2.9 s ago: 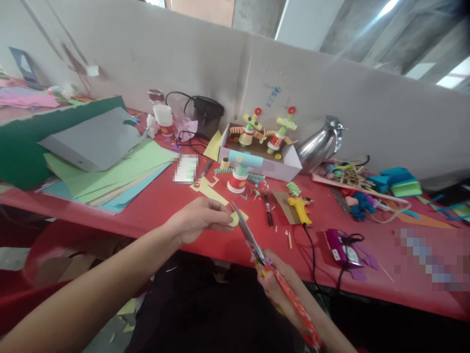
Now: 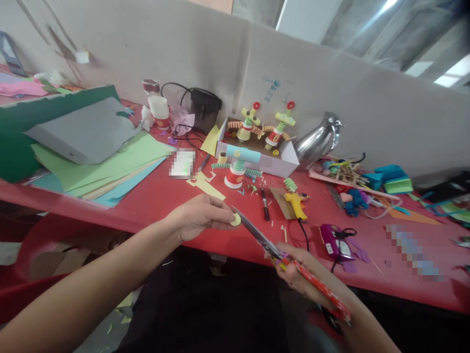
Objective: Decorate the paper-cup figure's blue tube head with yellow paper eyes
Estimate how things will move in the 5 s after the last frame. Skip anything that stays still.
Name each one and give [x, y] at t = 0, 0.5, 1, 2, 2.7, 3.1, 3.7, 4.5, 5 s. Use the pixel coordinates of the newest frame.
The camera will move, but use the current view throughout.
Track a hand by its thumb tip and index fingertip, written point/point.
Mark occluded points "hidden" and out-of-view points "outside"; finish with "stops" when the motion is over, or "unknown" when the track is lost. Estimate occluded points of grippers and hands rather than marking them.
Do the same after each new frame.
scissors with red and yellow handles: [283, 259] [285, 260] [290, 217] stops
yellow hot glue gun: [295, 202] [295, 202] [295, 202] [295, 202] [295, 202] [295, 202] [292, 195] [320, 199] [261, 219]
small yellow paper circle: [236, 220] [236, 222] [231, 211] [232, 200] [228, 198] [230, 206] [229, 208] [233, 217] [231, 216]
small yellow paper circle: hidden hidden hidden hidden [213, 196] [190, 204] stops
left hand: [240, 219]/[234, 218] [240, 220]/[233, 219] [231, 210]/[227, 212] [231, 201]/[229, 202] [214, 195]/[215, 194] [229, 207]/[229, 208] [231, 209]/[227, 208] [227, 227]/[234, 221] [225, 229]/[229, 222]
right hand: [284, 266]/[270, 268] [285, 273]/[267, 262] [286, 225]/[293, 218] [235, 201]/[233, 203] [231, 198]/[231, 201] [233, 212]/[229, 213] [298, 206]/[298, 200] [306, 208]/[306, 208] [258, 225]/[255, 232]

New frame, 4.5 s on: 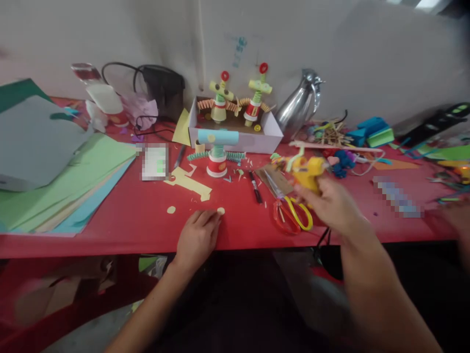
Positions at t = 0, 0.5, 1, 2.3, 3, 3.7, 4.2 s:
yellow hot glue gun: [307, 172] [250, 207] [246, 208] [255, 196] [275, 189] [301, 186] [358, 190]
left hand: [217, 222]/[223, 214] [215, 225]/[218, 216] [215, 224]/[218, 218] [214, 223]/[218, 218] [211, 223]/[216, 214] [231, 184]/[236, 181] [247, 176]/[249, 182]
right hand: [294, 184]/[294, 184] [247, 215]/[247, 220] [243, 215]/[242, 215] [262, 194]/[253, 209] [279, 205]/[277, 194] [292, 196]/[298, 189] [337, 205]/[346, 204]

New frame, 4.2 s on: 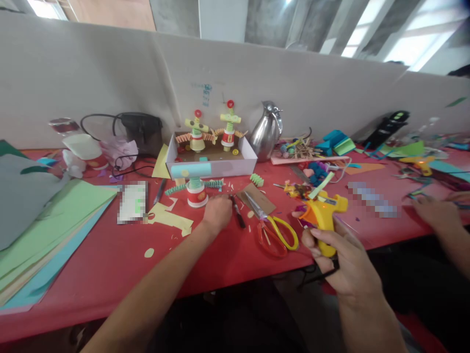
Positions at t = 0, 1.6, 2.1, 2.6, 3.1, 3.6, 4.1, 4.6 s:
yellow hot glue gun: [322, 213] [324, 218] [350, 222] [332, 226] [315, 230] [315, 234] [325, 235] [316, 232]
left hand: [229, 204]/[232, 210] [141, 259]/[141, 260] [94, 277]/[94, 272] [156, 262]/[157, 252] [179, 257]/[191, 245] [179, 244]/[190, 237] [169, 243]/[167, 240] [181, 239]/[183, 239]
right hand: [308, 230]/[318, 225] [309, 232]/[315, 232] [325, 236]/[332, 230] [315, 237]/[322, 238] [297, 242]/[302, 237] [302, 246]/[301, 242] [307, 245]/[305, 240] [297, 244]/[300, 242]

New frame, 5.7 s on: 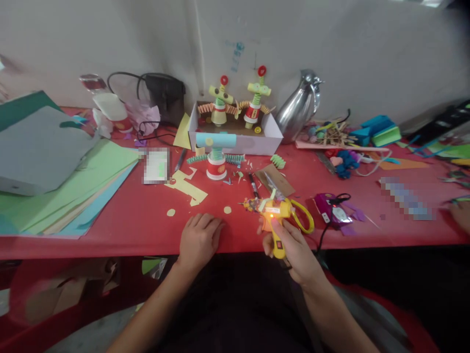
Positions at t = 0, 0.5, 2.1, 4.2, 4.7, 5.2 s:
yellow hot glue gun: [275, 214] [259, 206] [247, 204] stops
right hand: [272, 218]/[269, 234] [256, 209]/[254, 223] [242, 211]/[250, 223] [242, 213]/[253, 224] stops

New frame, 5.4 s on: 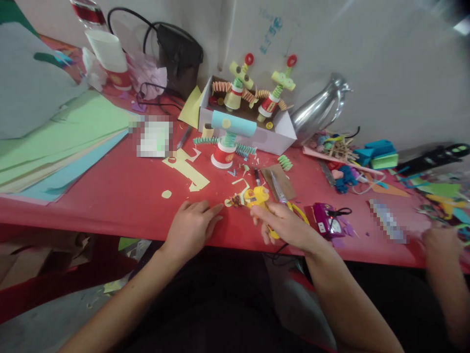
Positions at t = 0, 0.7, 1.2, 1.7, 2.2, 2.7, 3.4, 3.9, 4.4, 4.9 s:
yellow hot glue gun: [257, 198] [260, 199] [265, 198] [283, 190] [288, 197] [269, 210] [260, 207] stops
right hand: [250, 207]/[256, 220] [256, 206]/[255, 218] [261, 202]/[257, 217] [285, 212]/[275, 197] [286, 218]/[282, 200] [262, 222]/[259, 219] [254, 217]/[253, 222] [253, 217]/[251, 219] stops

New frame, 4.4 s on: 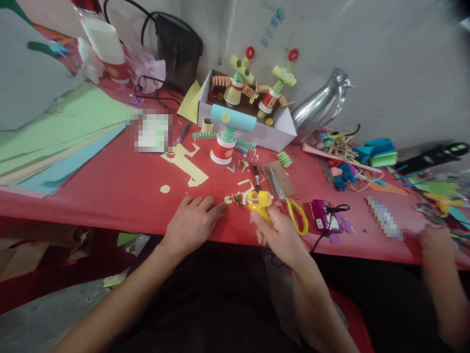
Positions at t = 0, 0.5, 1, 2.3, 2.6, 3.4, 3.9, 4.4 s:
left hand: [221, 215]/[225, 203] [221, 215]/[225, 203] [220, 214]/[224, 204] [221, 214]/[223, 204] [220, 214]/[224, 205] [143, 159]/[139, 144] [153, 163]/[151, 151] [155, 161]/[149, 149]

